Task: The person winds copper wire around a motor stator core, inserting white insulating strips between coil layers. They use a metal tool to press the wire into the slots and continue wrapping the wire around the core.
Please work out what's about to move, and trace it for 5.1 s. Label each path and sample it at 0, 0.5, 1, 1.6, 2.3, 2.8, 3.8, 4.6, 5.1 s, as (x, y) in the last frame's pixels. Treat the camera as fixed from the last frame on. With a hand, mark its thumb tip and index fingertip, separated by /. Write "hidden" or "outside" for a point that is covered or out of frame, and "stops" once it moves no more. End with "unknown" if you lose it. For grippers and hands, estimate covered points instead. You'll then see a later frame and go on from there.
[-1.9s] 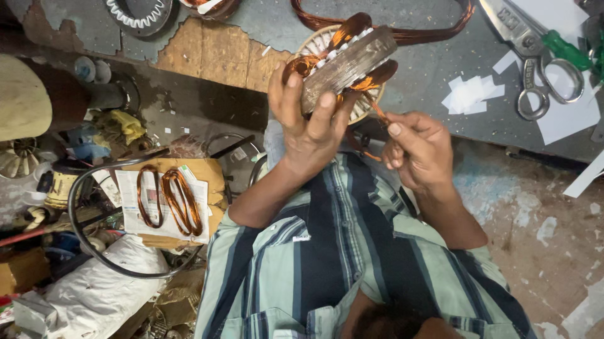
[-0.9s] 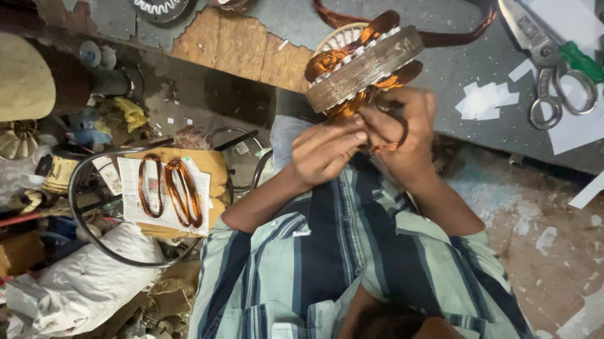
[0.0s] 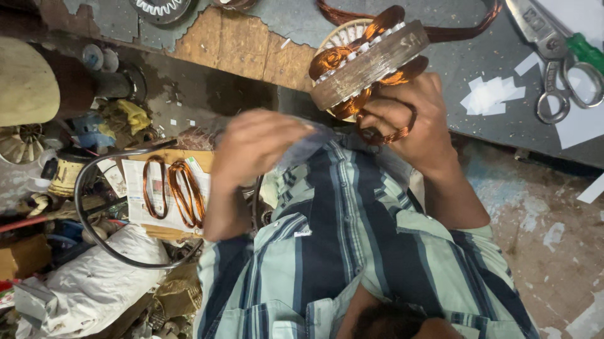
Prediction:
motor stator with copper windings: (369, 65) (371, 51) (357, 61) (361, 63) (358, 63) (358, 62) (339, 61) (348, 70) (348, 70)
small white insulating strip: hidden hidden hidden hidden hidden hidden hidden (386, 135) (363, 148)
left hand: (296, 141)/(305, 132) (340, 103)/outside (334, 63)/(344, 45) (312, 74)/(306, 71) (323, 81)/(300, 69) (307, 68)/(295, 68) (292, 76)/(284, 77) (367, 162)/(375, 144) (355, 153)/(359, 139)
right hand: (360, 125)/(369, 107) (382, 102)/(387, 88) (375, 99)/(378, 83) (373, 99)/(382, 80) (370, 99)/(380, 81) (374, 91)/(383, 81) (388, 121)/(384, 104) (396, 143)/(400, 136) (366, 153)/(372, 142)

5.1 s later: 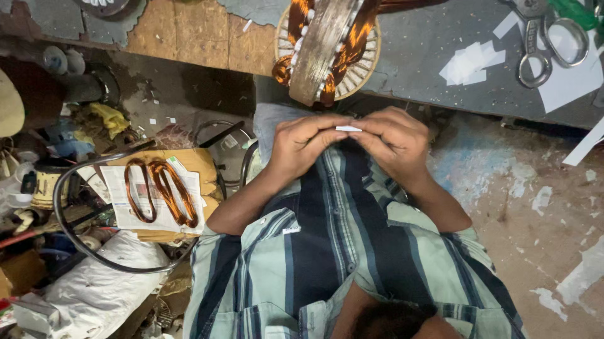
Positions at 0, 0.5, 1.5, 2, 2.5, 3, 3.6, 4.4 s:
motor stator with copper windings: (324, 47) (323, 38) (324, 36) (330, 25) (328, 22) (334, 21) (346, 5) (350, 13)
small white insulating strip: (348, 129) (347, 64) hidden hidden hidden hidden hidden hidden
left hand: (340, 135)/(343, 120) (265, 52)/(275, 38) (274, 66)/(280, 50) (311, 110)/(277, 6) (306, 107)/(263, 2) (283, 36)/outside (315, 30)/(330, 14) (329, 19)/(334, 3)
right hand: (353, 135)/(358, 122) (367, 75)/(368, 71) (356, 83)/(347, 70) (368, 45)/(379, 30) (373, 64)/(376, 48) (368, 51)/(378, 15) (374, 26)/(386, 3) outside

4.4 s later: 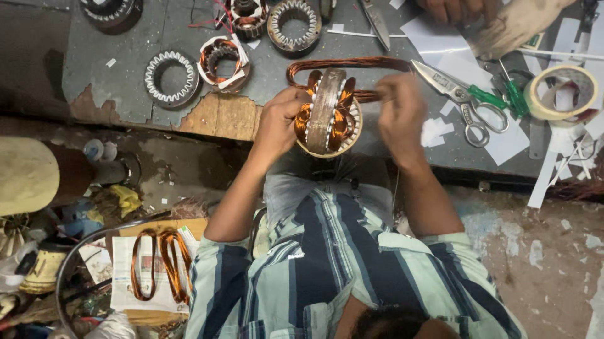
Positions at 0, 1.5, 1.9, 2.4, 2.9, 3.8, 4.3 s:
motor stator with copper windings: (326, 110) (315, 115) (314, 117) (311, 118) (312, 119) (299, 123) (294, 133)
left hand: (313, 113)/(315, 104) (308, 117)/(301, 109) (306, 117)/(309, 98) (308, 122)/(309, 106) (309, 121)/(310, 105) (307, 109)/(305, 94) (266, 165)/(263, 155)
right hand: (386, 90)/(381, 82) (343, 121)/(344, 110) (341, 119)/(346, 111) (342, 116)/(346, 109) (344, 117)/(347, 113) (332, 120)/(342, 98) (384, 170)/(401, 150)

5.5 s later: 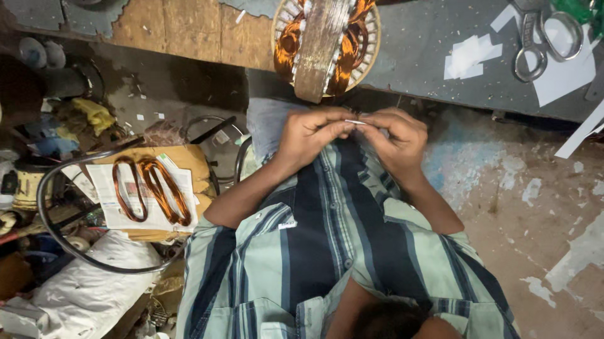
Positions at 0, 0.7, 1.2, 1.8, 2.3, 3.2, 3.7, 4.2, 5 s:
motor stator with copper windings: (320, 45) (311, 26) (313, 30) (312, 21) (315, 29) (325, 32) (288, 34) (304, 23) (277, 65)
green-handled screwdriver: (569, 6) (569, 6) (569, 6) (569, 6) (569, 6) (569, 6) (569, 6) (569, 6) (535, 2)
small white insulating strip: (355, 122) (355, 16) hidden hidden hidden hidden hidden hidden hidden
left hand: (346, 127)/(351, 119) (298, 15)/(292, 2) (311, 22)/(293, 9) (291, 16)/outside (278, 43)/(274, 33) (295, 26)/outside (296, 97)/(282, 63) (302, 101)/(283, 23) (294, 124)/(305, 56)
right hand: (359, 127)/(364, 119) (366, 28)/(370, 27) (363, 26)/(366, 17) (360, 21)/(380, 9) (361, 62)/(377, 47) (366, 58)/(388, 38) outside (563, 29)/(570, 10) (548, 22)/(549, 7)

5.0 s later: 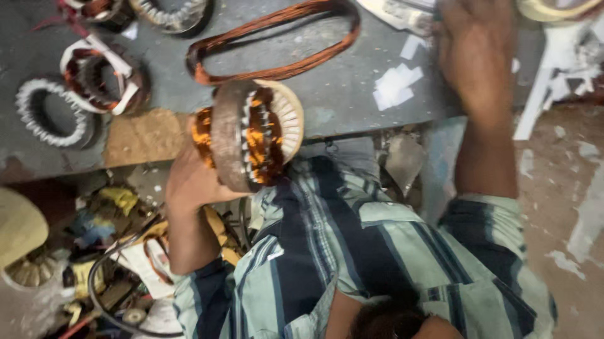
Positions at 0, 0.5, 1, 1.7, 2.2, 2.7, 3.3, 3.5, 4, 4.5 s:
motor stator with copper windings: (236, 136) (225, 142) (222, 143) (233, 150) (233, 152) (225, 151) (216, 142) (213, 142) (231, 150) (225, 148)
long copper wire coil: (274, 42) (274, 42) (274, 42) (274, 42) (274, 42) (274, 42) (274, 42) (274, 42) (274, 42) (248, 28)
green-handled screwdriver: (438, 19) (361, 77) (286, 134) (280, 133) (278, 138) (281, 112) (277, 106) (268, 104) (368, 61) (465, 19)
left hand: (258, 190)/(248, 132) (276, 187)/(223, 128) (276, 183)/(213, 130) (276, 173)/(224, 134) (270, 166)/(224, 134) (273, 172)/(211, 118) (277, 181)/(208, 114) (274, 177)/(210, 115) (270, 174)/(227, 113) (147, 32)/(155, 19)

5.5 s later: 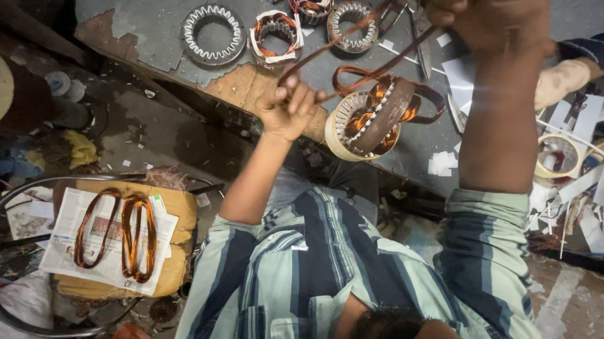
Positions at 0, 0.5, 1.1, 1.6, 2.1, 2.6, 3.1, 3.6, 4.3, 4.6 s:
motor stator with copper windings: (383, 116) (383, 116) (359, 115) (336, 125) (341, 125) (335, 128) (358, 121) (354, 122) stops
long copper wire coil: (363, 52) (374, 50) (283, 82) (376, 153) (380, 151) (378, 153) (391, 140) (402, 152) (405, 147) (402, 151)
left hand: (286, 91)/(297, 83) (357, 86)/(332, 15) (326, 122)/(346, 92) (301, 136)/(314, 129) (305, 137)/(315, 128) (308, 138)/(310, 129) (324, 109)/(326, 92) (333, 108)/(333, 102) (328, 110)/(333, 103) (330, 111)/(338, 99)

